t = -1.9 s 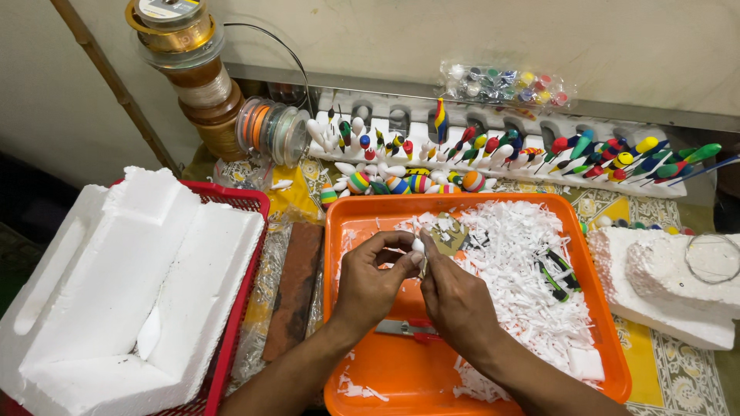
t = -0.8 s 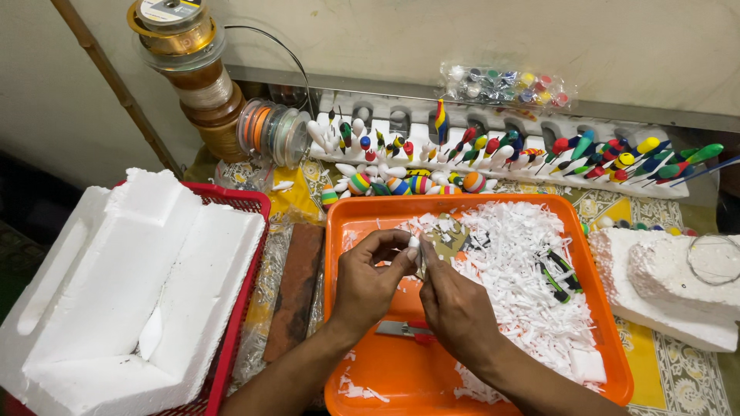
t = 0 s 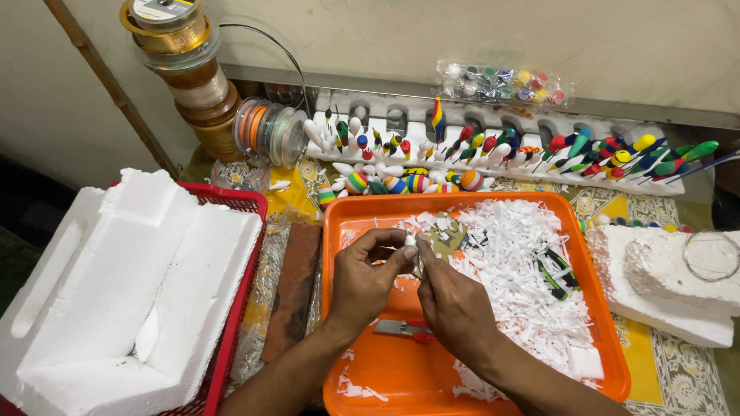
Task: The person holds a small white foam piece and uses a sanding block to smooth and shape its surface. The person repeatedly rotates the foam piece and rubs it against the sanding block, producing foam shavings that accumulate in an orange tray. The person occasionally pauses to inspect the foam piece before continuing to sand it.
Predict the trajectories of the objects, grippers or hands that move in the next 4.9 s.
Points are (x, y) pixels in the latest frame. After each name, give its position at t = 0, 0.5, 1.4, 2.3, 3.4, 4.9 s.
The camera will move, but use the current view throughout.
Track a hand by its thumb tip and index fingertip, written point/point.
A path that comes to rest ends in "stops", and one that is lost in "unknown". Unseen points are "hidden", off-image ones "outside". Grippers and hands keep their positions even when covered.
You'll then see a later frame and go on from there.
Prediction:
small white foam float: (410, 242) (411, 242) (414, 245) (413, 243) (415, 249) (433, 261)
small dark sandpaper piece: (419, 251) (420, 250) (422, 250) (420, 249) (429, 242) (431, 281)
left hand: (412, 251)/(408, 242) (413, 250)/(410, 242) (415, 253)/(413, 246) (413, 250)/(411, 242) (412, 250)/(411, 240) (427, 269)/(429, 260)
right hand: (426, 277)/(418, 237) (426, 274)/(419, 235) (424, 272)/(419, 233) (427, 275)/(419, 236) (437, 261)/(429, 233) (426, 269)/(427, 257)

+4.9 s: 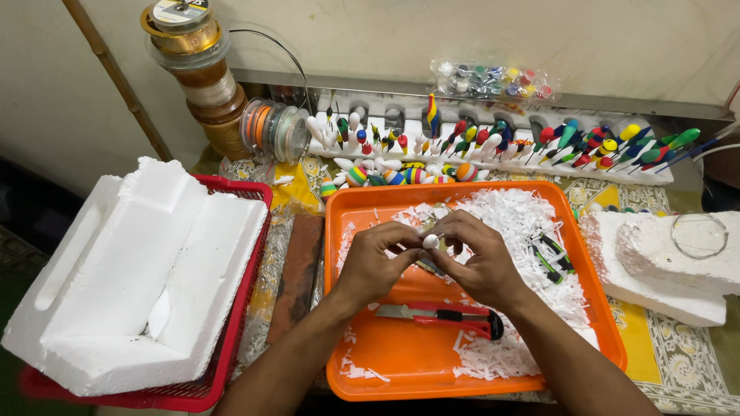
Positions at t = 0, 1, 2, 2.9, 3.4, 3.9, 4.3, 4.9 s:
small white foam float: (430, 242) (428, 249) (417, 233) (413, 224) (419, 229) (430, 239) stops
small dark sandpaper piece: (429, 262) hidden (428, 253) (460, 247) (464, 237) (452, 242) (466, 232) (469, 235)
left hand: (425, 251)/(426, 242) (425, 252)/(426, 218) (419, 240)/(420, 214) (418, 238)/(414, 212) (423, 245)/(420, 221) (433, 258)/(432, 231) (430, 255)/(433, 226) (430, 255)/(428, 230)
right hand: (424, 248)/(424, 236) (429, 253)/(422, 238) (436, 263)/(443, 246) (452, 258)/(466, 255) (446, 252)/(447, 234) (444, 248)/(449, 233) (453, 233)/(464, 229) (459, 239)/(469, 235)

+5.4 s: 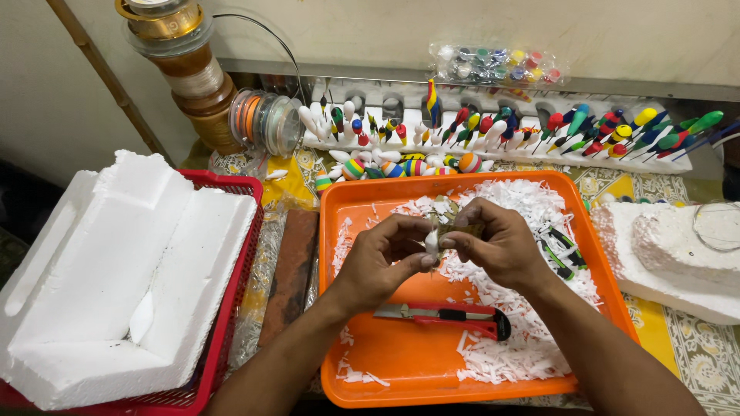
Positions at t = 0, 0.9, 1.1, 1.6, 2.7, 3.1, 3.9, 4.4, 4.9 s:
small dark sandpaper piece: (460, 233) (461, 235) (468, 230) (457, 237) (453, 237) (458, 244) (450, 253) (461, 240) (456, 246)
left hand: (434, 259)/(435, 229) (436, 265)/(436, 235) (431, 257)/(425, 216) (431, 254)/(436, 233) (431, 256)/(430, 234) (431, 252)/(429, 229) (426, 253)/(434, 246) stops
right hand: (444, 237)/(453, 234) (445, 236)/(457, 234) (454, 233)/(468, 231) (444, 242)/(456, 237) (441, 242)/(452, 238) (450, 244)/(459, 245) (436, 259)/(443, 255) (457, 243)/(465, 242) (449, 251)/(457, 249)

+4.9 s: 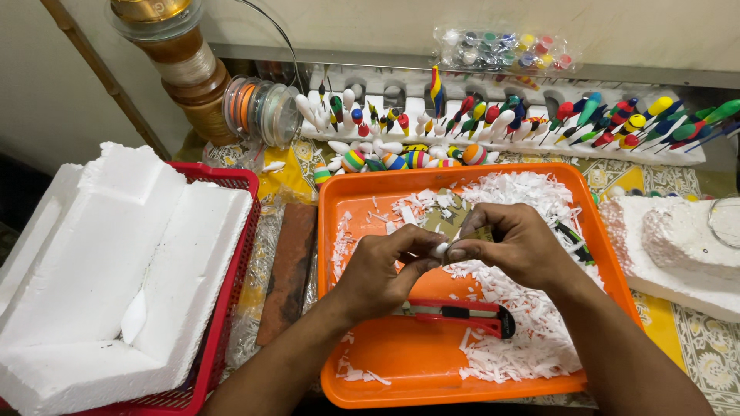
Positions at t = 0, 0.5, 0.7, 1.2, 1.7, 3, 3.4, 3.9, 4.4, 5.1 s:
small white foam float: (441, 250) (435, 242) (433, 234) (437, 242) stops
small dark sandpaper piece: (460, 244) (486, 232) (473, 240) (472, 235) (459, 246) (454, 246) (462, 243) (462, 241) (454, 241) (465, 235)
left hand: (435, 258)/(441, 244) (433, 252)/(441, 235) (430, 247)/(441, 227) (433, 254)/(440, 236) (433, 260)/(441, 244) (435, 259)/(438, 245) (434, 257)/(435, 239) (435, 260)/(435, 242) stops
right hand: (452, 249)/(461, 246) (473, 235)/(483, 233) (466, 239)/(474, 236) (461, 236)/(471, 235) (446, 253)/(455, 248) (441, 254)/(449, 249) (453, 245)/(462, 241) (454, 245)/(464, 241) (444, 244)/(455, 240) (458, 236)/(471, 236)

